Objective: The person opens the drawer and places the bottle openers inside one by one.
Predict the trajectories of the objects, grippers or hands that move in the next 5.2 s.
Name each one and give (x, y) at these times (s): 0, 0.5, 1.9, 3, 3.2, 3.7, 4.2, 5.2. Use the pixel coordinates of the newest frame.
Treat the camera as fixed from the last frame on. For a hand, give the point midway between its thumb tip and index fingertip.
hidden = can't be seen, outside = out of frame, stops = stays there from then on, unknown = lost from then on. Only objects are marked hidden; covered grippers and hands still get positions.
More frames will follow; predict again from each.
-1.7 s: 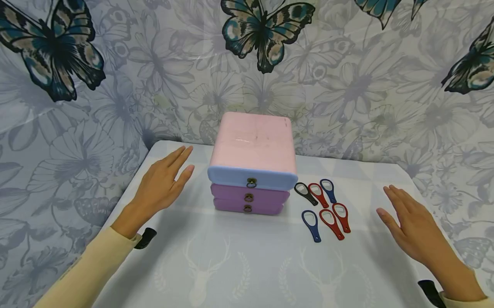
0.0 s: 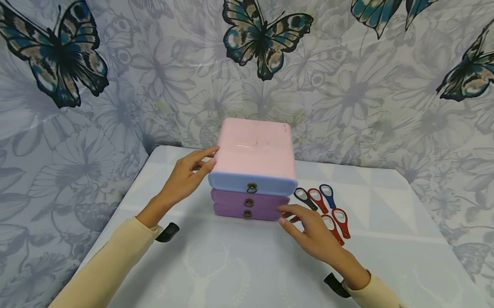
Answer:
light blue plastic drawer: (252, 184) (252, 184) (253, 184) (251, 197) (251, 200) (249, 207) (249, 208) (248, 212)
right hand: (278, 216) (257, 208) (248, 200) (246, 218) (246, 222) (244, 236) (245, 240) (243, 250)

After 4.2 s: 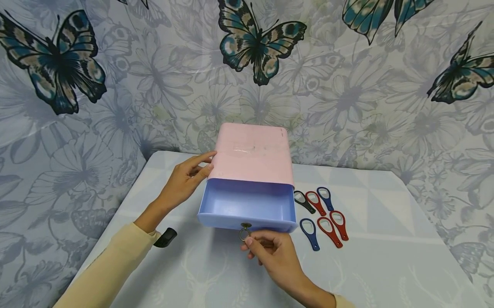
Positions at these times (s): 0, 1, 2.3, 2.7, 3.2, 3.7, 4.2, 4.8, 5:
right hand: (243, 243) (241, 253) (281, 248) (296, 240) (312, 238) (317, 245) (316, 246) (318, 243) (320, 239)

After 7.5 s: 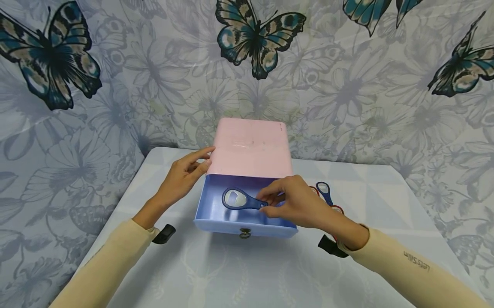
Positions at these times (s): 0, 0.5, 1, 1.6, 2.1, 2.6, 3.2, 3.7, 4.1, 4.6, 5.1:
blue bottle opener: (244, 201) (230, 206) (230, 211) stops
right hand: (259, 208) (243, 212) (239, 210) (257, 206) (273, 200) (296, 188) (317, 193) (325, 206) (330, 219) (334, 230) (335, 234)

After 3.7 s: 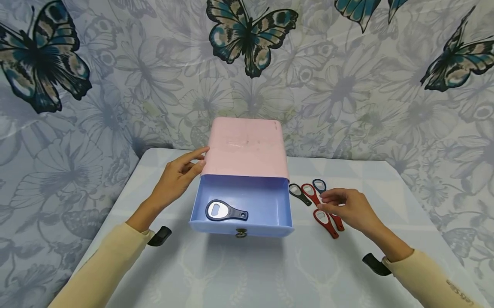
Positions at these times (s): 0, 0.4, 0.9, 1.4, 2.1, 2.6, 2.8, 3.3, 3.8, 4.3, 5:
red bottle opener: (326, 222) (326, 222) (326, 222) (325, 222) (324, 221) (323, 215) (325, 210) (324, 202) (321, 195) (315, 190) (299, 190)
right hand: (321, 204) (327, 217) (331, 228) (331, 231) (333, 233) (332, 228) (333, 223) (333, 214) (330, 207) (326, 201) (310, 198)

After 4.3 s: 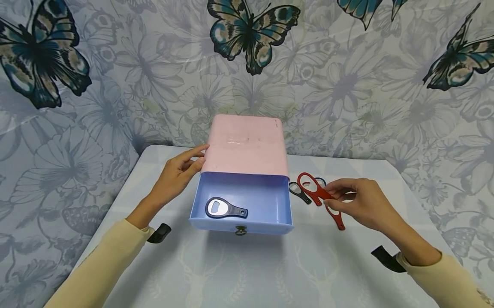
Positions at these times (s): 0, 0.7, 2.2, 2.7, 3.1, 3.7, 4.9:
red bottle opener: (315, 188) (299, 188) (254, 196) stops
right hand: (326, 200) (310, 197) (265, 202) (265, 198) (269, 205) (249, 266) (238, 246)

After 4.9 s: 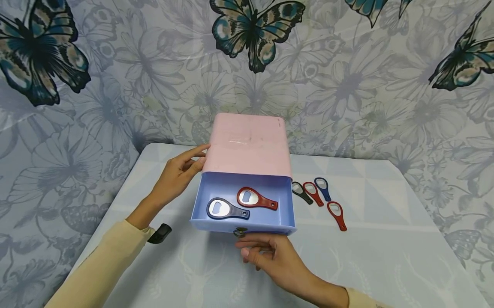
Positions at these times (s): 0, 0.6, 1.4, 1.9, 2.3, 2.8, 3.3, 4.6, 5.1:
light blue plastic drawer: (244, 207) (246, 204) (247, 190) (246, 185) (247, 182) stops
right hand: (240, 248) (241, 241) (241, 209) (241, 202) (242, 197) (242, 194) (245, 205) (242, 210) (241, 208)

